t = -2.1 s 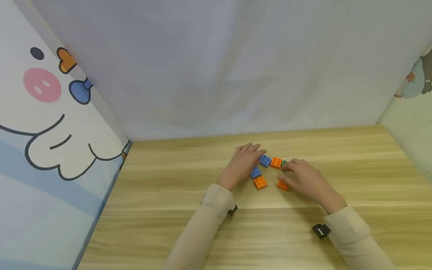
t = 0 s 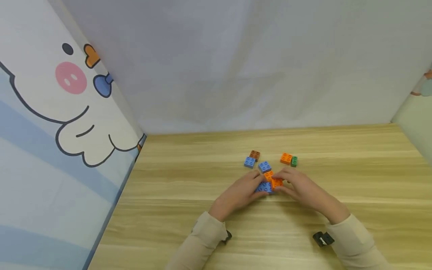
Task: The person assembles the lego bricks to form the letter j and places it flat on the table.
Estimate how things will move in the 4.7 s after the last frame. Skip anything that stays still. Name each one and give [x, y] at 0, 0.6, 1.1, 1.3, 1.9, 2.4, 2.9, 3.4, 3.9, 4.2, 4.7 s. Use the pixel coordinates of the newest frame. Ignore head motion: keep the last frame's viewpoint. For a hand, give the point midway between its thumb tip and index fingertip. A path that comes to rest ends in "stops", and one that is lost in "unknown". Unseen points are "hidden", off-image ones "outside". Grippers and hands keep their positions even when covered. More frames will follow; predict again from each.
small blue square lego brick: [250, 162] [250, 162] [250, 162] [250, 162] [250, 162] [250, 162] [249, 164] [250, 173] [250, 183] [251, 186] [252, 187]
left hand: [262, 185] [263, 186] [263, 187] [260, 185] [248, 161] [249, 160] [249, 162] [250, 172] [250, 183] [250, 186] [252, 187]

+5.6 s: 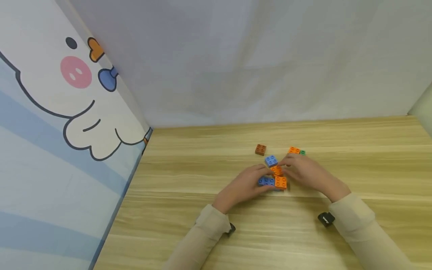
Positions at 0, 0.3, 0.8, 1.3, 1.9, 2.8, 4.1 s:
orange square lego brick: [275, 170] [277, 170] [277, 170] [281, 168] [284, 168] [282, 177] [283, 178]
right hand: [273, 167] [272, 169] [271, 168] [274, 167] [277, 168] [276, 176] [281, 163]

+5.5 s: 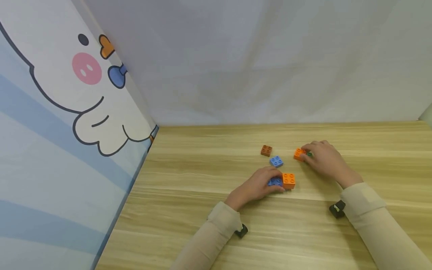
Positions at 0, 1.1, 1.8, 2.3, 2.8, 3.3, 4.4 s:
orange square lego brick: [299, 154] [292, 166] [289, 175] stops
right hand: [293, 152] [287, 164] [283, 172] [282, 175] [282, 174] [281, 171] [274, 159]

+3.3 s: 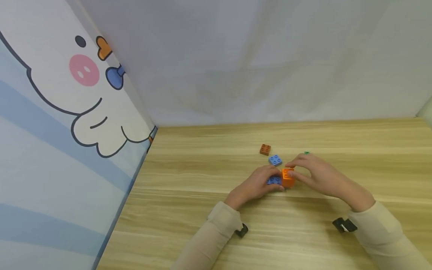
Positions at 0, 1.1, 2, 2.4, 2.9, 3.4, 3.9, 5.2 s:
small blue square lego brick: [275, 160] [275, 160] [274, 159] [278, 159] [285, 160] [288, 162] [289, 169] [290, 172]
right hand: [280, 169] [273, 158] [270, 157] [273, 157] [278, 157] [281, 159] [282, 167] [282, 167]

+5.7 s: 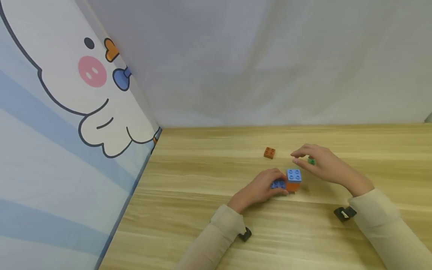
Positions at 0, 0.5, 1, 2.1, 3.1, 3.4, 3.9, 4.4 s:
brown square lego brick: [269, 152] [269, 152] [269, 152] [274, 156] [292, 161] [295, 160] [295, 167] [294, 174]
right hand: [285, 157] [274, 151] [265, 149] [268, 152] [286, 158] [289, 157] [290, 165] [288, 171]

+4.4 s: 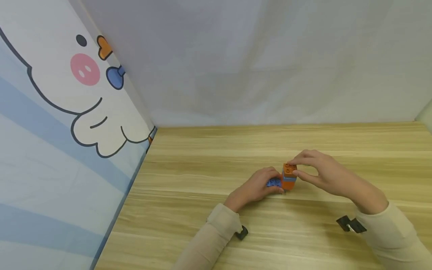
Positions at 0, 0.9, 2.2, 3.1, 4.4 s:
small blue square lego brick: [289, 178] [289, 180] [289, 165] [285, 161] [286, 163]
orange square lego brick: [288, 186] [288, 187] [289, 177] [287, 173] [287, 174]
orange square lego brick: [288, 183] [288, 184] [289, 171] [286, 167] [286, 168]
brown square lego brick: [290, 170] [290, 171] [290, 156] [285, 155] [285, 157]
left hand: [277, 182] [276, 180] [264, 175] stops
right hand: [284, 168] [283, 170] [285, 158] [280, 155] [299, 158]

